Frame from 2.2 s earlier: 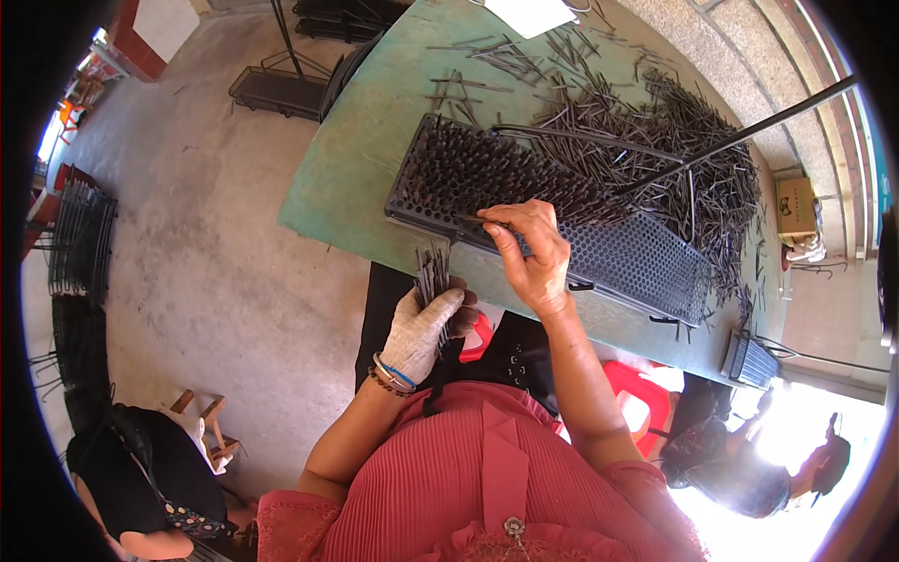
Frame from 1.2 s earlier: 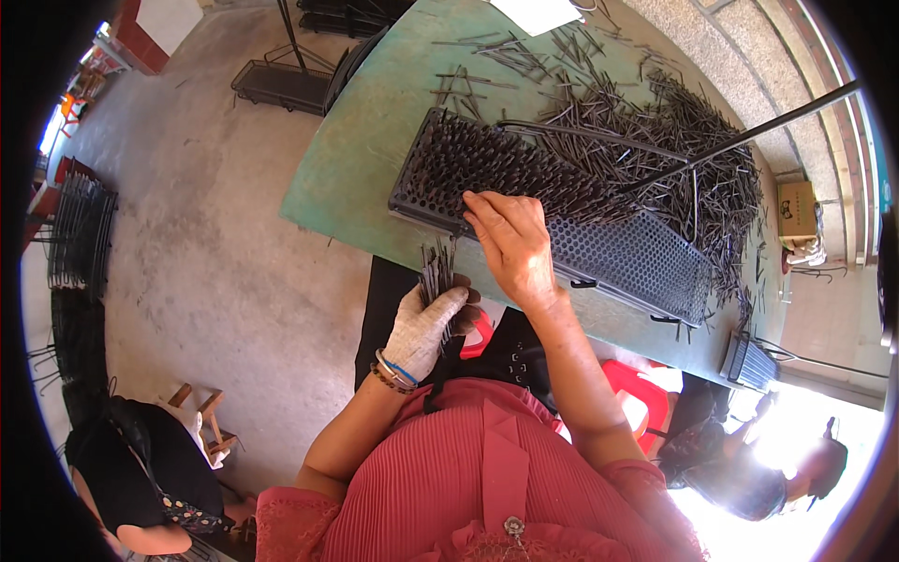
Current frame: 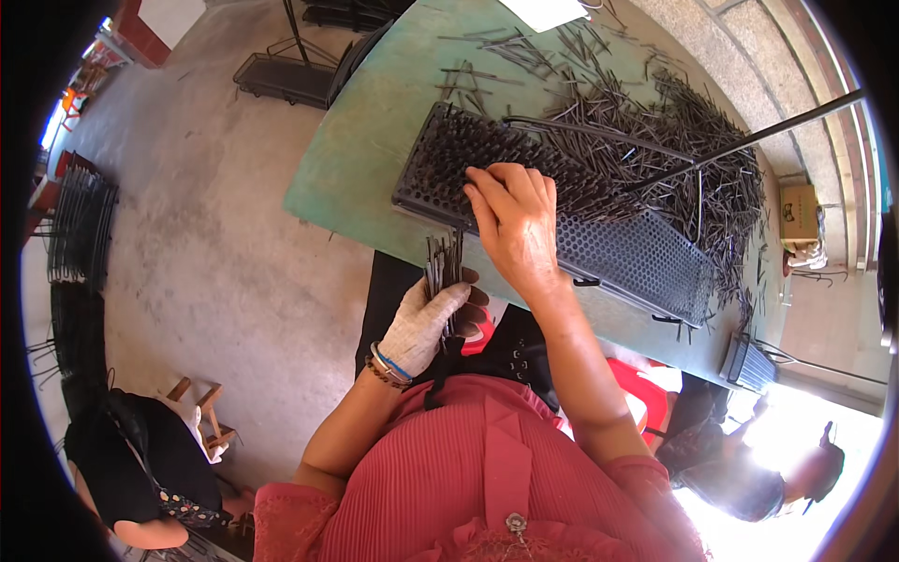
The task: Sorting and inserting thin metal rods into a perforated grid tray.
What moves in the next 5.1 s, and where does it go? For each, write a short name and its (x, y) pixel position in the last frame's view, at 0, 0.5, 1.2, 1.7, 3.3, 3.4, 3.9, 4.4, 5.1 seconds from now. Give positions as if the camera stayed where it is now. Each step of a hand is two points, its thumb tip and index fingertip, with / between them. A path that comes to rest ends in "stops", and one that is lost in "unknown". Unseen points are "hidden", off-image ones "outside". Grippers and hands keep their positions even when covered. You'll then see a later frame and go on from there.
bundle of thin dark rods: (444, 271) (453, 274) (481, 264) (470, 267) (464, 269) (465, 268) (466, 276) stops
few thin dark rods: hidden hidden hidden hidden (500, 261) (502, 261) (526, 205) (518, 202) hidden
left hand: (463, 284)/(471, 279) (470, 289)/(484, 284) (495, 280)/(503, 277) (485, 285)/(489, 278) (484, 284)/(491, 283) (484, 284)/(490, 284) (483, 290)/(487, 288) stops
right hand: (472, 194)/(473, 175) (476, 245)/(483, 223) (552, 200)/(561, 183) (536, 204)/(545, 190) (513, 249)/(506, 245) (511, 250)/(504, 244) (538, 205)/(538, 190) (522, 208)/(524, 190) (505, 213)/(504, 185)

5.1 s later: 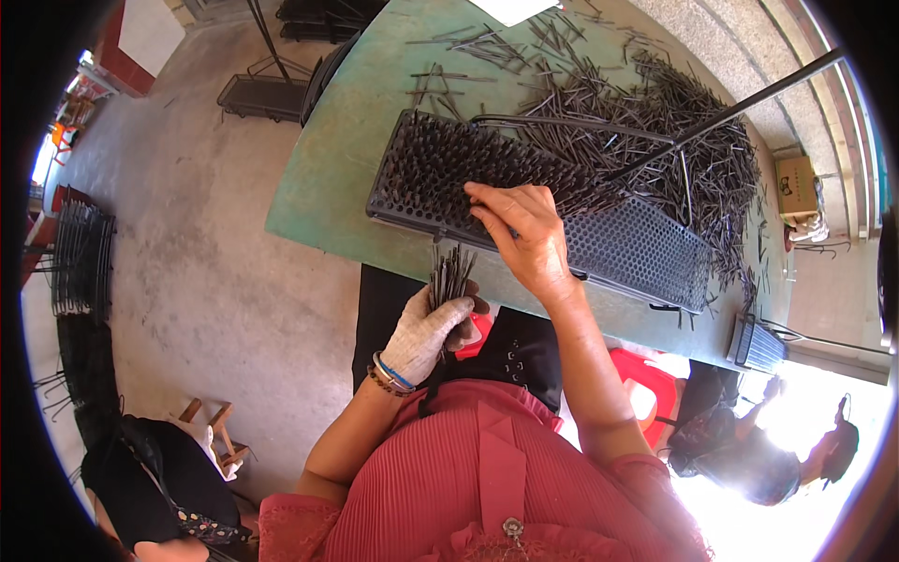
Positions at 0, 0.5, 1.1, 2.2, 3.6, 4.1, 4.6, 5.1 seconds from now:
bundle of thin dark rods: (449, 282) (452, 279) (491, 265) (495, 271) (496, 273) (500, 278) (498, 276) (486, 278)
left hand: (466, 300)/(471, 292) (469, 297)/(477, 290) (510, 284)/(518, 281) (508, 287)/(510, 283) (511, 290)/(515, 284) (513, 290)/(514, 286) (517, 293)/(515, 289) (507, 292)/(507, 283)
right hand: (478, 215)/(474, 187) (481, 222)/(480, 195) (586, 218)/(581, 202) (543, 206)/(552, 190) (557, 211)/(564, 199) (536, 225)/(541, 205) (523, 260)/(521, 251) (568, 205)/(563, 191)

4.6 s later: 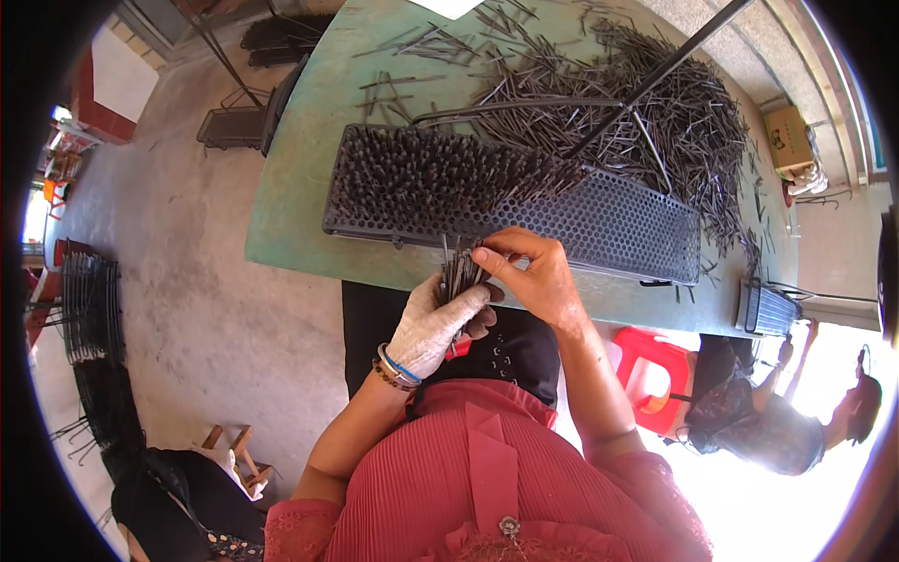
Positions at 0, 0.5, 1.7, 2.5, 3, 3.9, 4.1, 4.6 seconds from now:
bundle of thin dark rods: (459, 275) (451, 278) (452, 277) (451, 275) (449, 276) (485, 269) stops
left hand: (480, 290)/(481, 286) (471, 290)/(474, 280) (466, 294)/(473, 284) (462, 289)/(471, 283) (463, 290)/(471, 282) (502, 279)/(510, 276) (495, 281)/(502, 277) (491, 278)/(496, 275)
right hand: (481, 255)/(481, 246) (518, 192)/(512, 179) (481, 210)/(486, 197) (488, 211)/(487, 184) (485, 226)/(494, 209) (557, 190)/(562, 176) (540, 185)/(545, 170) (525, 200)/(533, 185)

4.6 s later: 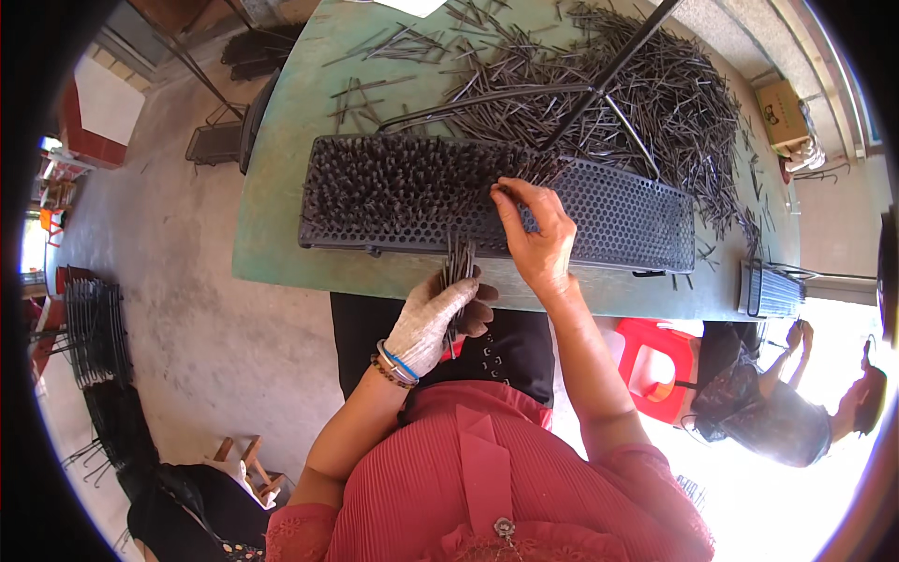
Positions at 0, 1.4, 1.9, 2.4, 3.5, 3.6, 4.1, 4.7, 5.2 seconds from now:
few thin dark rods: hidden hidden hidden hidden hidden hidden hidden (491, 239) (492, 195)
right hand: (500, 198)/(507, 181) (490, 196)/(496, 185) (484, 259)/(485, 246) (510, 189)/(514, 174) (488, 213)/(493, 195) (492, 209)/(497, 193) (486, 206)/(493, 195) (496, 226)/(496, 219) (498, 196)/(508, 181)

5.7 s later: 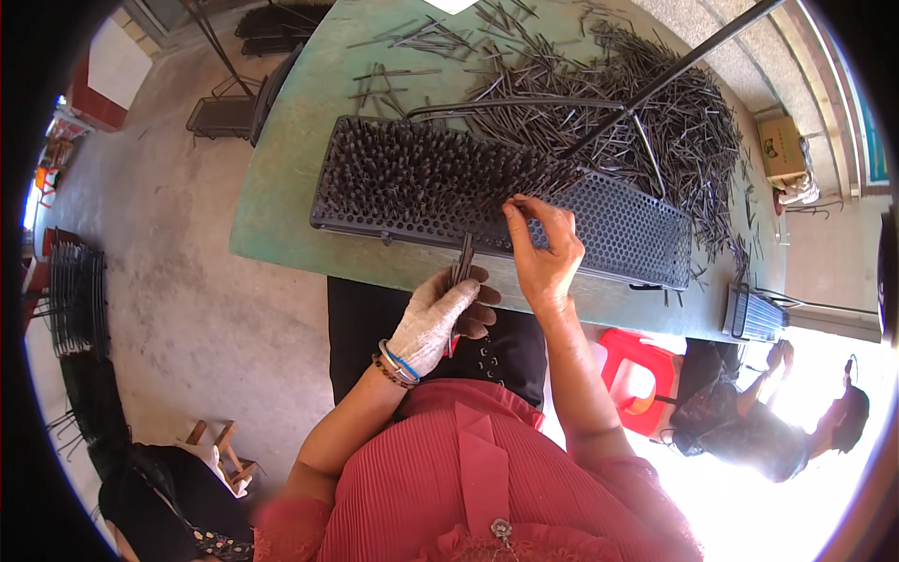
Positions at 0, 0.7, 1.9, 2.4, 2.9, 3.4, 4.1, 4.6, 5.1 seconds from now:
right hand: (510, 213)/(519, 200) (499, 221)/(499, 193) (502, 218)/(507, 191) (506, 219)/(500, 200) (511, 215)/(513, 195) (495, 254)/(488, 252) (518, 195)/(520, 178) (491, 210)/(488, 190) (495, 213)/(501, 199)

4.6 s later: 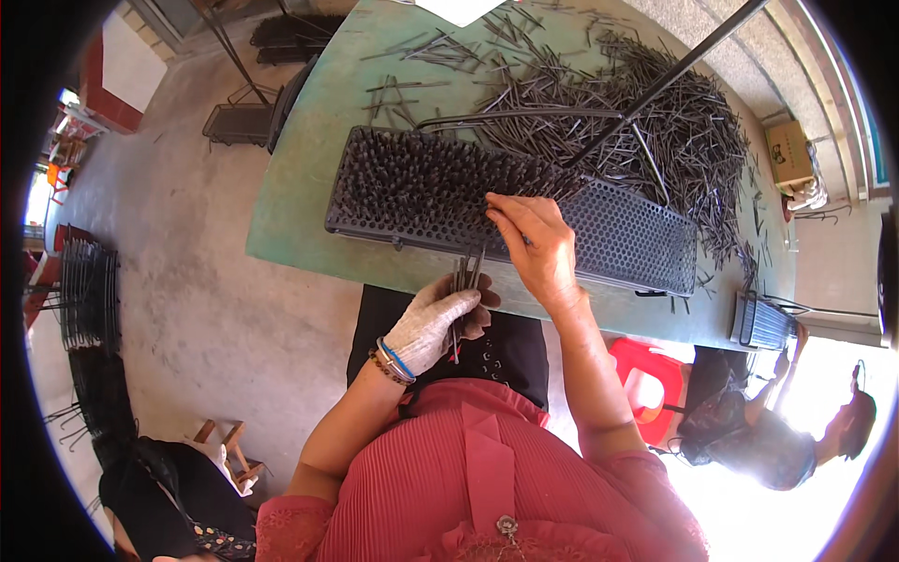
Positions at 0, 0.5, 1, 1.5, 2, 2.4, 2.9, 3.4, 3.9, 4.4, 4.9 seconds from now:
bundle of thin dark rods: (464, 284) (463, 277) (460, 280) (446, 282) (449, 281) (441, 296) (439, 296) (440, 296) (444, 294) stops
left hand: (473, 292)/(487, 283) (471, 287)/(484, 279) (471, 289)/(482, 281) (457, 289)/(473, 282) (450, 280)/(475, 279) (450, 282)/(472, 280) (450, 286)/(472, 285) (451, 288)/(471, 287) (459, 296)/(476, 291) stops
right hand: (497, 217)/(494, 198) (501, 220)/(507, 207) (497, 215)/(504, 200) (482, 314)/(458, 277) (478, 325)/(458, 307) (505, 210)/(505, 199) (484, 206)/(485, 195) (484, 209)/(481, 199) (485, 207)/(484, 194) (472, 219)/(469, 203) (468, 218)/(463, 199)

